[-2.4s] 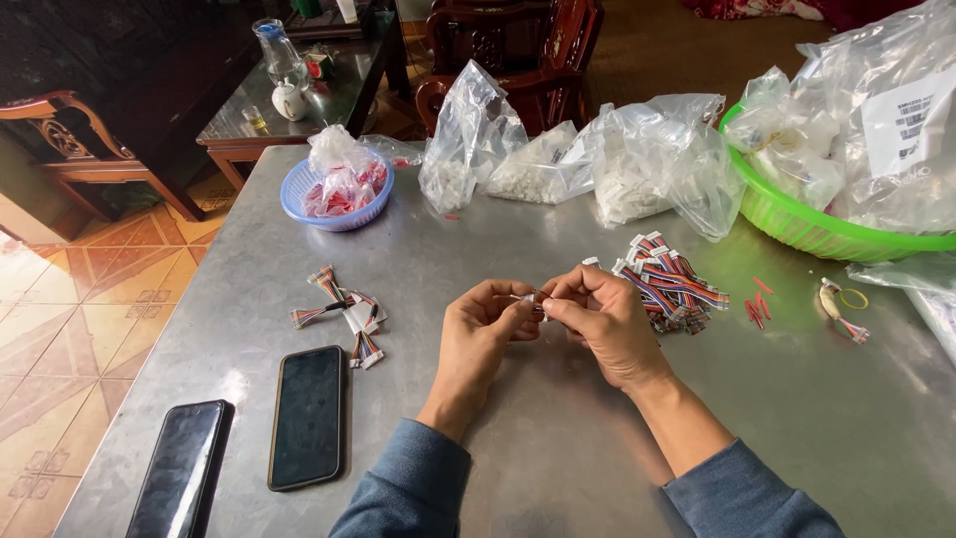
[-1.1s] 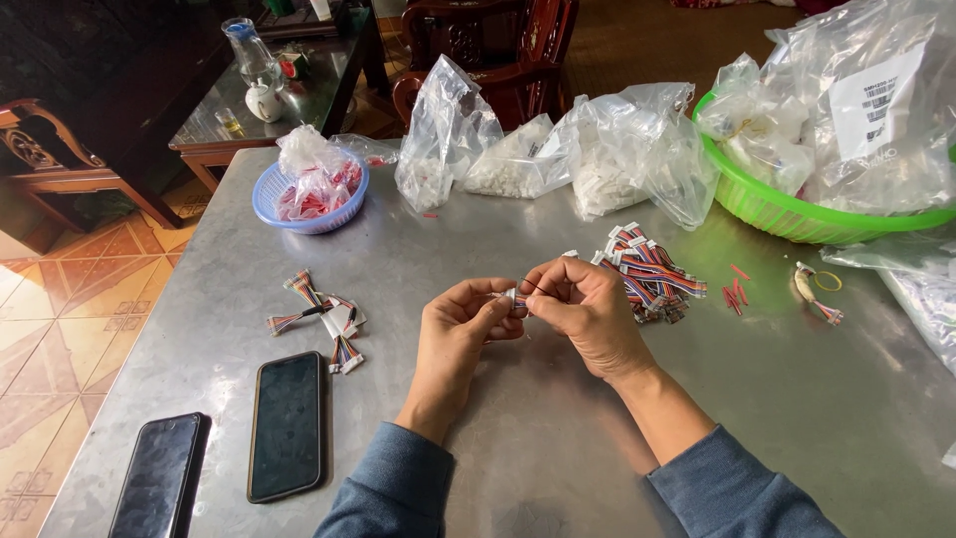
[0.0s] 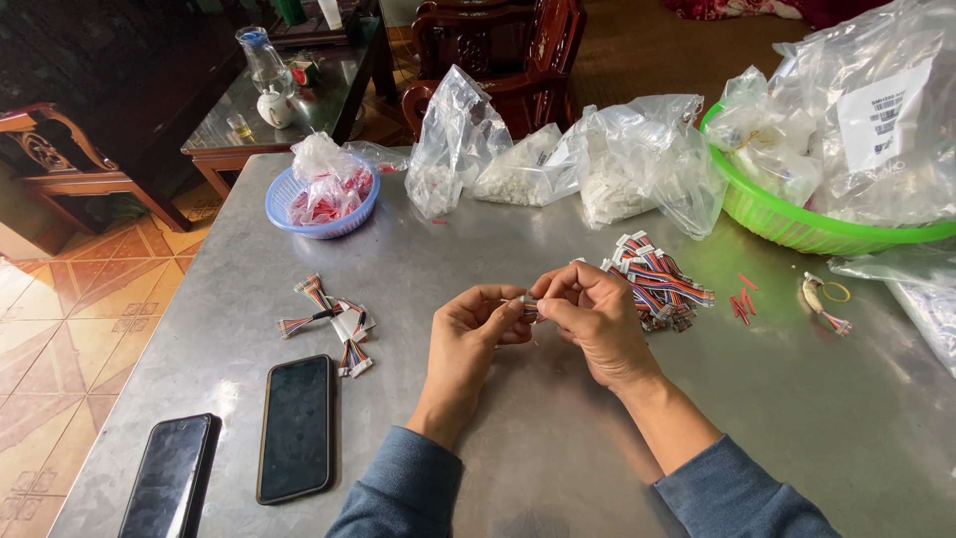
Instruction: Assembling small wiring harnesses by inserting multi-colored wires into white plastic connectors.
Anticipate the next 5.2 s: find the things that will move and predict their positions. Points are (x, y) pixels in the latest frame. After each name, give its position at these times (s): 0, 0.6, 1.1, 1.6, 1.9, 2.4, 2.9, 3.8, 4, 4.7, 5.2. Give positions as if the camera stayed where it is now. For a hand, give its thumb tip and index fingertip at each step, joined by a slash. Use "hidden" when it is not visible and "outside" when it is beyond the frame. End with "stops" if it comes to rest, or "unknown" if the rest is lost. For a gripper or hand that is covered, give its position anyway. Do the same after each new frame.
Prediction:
multicolored wire harness with white connectors: (530, 305) (529, 304) (527, 306) (527, 304) (591, 281) hidden hidden hidden hidden hidden hidden
dark striped wire bundle with white plug: hidden hidden hidden hidden (493, 316) (502, 316) (496, 285) (530, 287) (531, 283) (541, 306) (517, 280)
red wire bundle with white plug: hidden hidden hidden hidden (547, 312) (549, 322) (545, 324) (539, 305) (539, 300) (552, 310) (541, 285)
left hand: (521, 303)/(526, 292) (519, 303)/(525, 289) (519, 303)/(523, 288) (515, 307)/(515, 285) (466, 305)/(456, 306) (473, 319)/(472, 327) (500, 295)/(477, 277) (513, 325)/(517, 321) (518, 321)/(523, 322) (533, 334)/(531, 344) (517, 303)/(525, 320)
right hand: (537, 305)/(546, 304) (535, 311)/(541, 309) (534, 308)/(541, 306) (531, 305)/(534, 303) (598, 281)/(604, 283) (554, 289)/(555, 292) (522, 302)/(519, 301) (508, 308)/(516, 304) (507, 303)/(514, 301) (539, 279)/(554, 297) (535, 288)/(535, 296)

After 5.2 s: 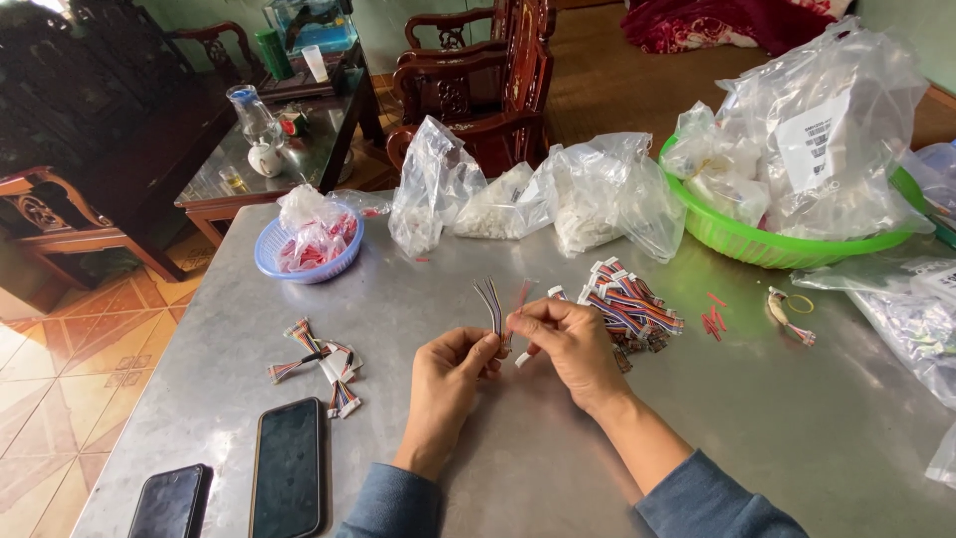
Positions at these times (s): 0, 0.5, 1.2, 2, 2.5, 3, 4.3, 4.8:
dark striped wire bundle with white plug: (494, 314) (531, 317) (538, 310) (528, 323) (524, 324) stops
red wire bundle with white plug: (520, 317) (537, 320) (548, 312) (541, 329) (538, 330) (527, 327) stops
left hand: (496, 336)/(505, 352) (523, 369)/(512, 347) (494, 327)/(493, 319) (483, 329)/(490, 307) (488, 332)/(493, 307) (486, 336)/(494, 315) (497, 338)/(501, 313) (496, 337)/(500, 315)
right hand: (512, 320)/(514, 328) (520, 301)/(518, 302) (516, 325)/(523, 324) (507, 340)/(510, 337) (508, 339)/(509, 336) (505, 337)/(504, 331) (509, 335)/(517, 330) (506, 337)/(514, 334)

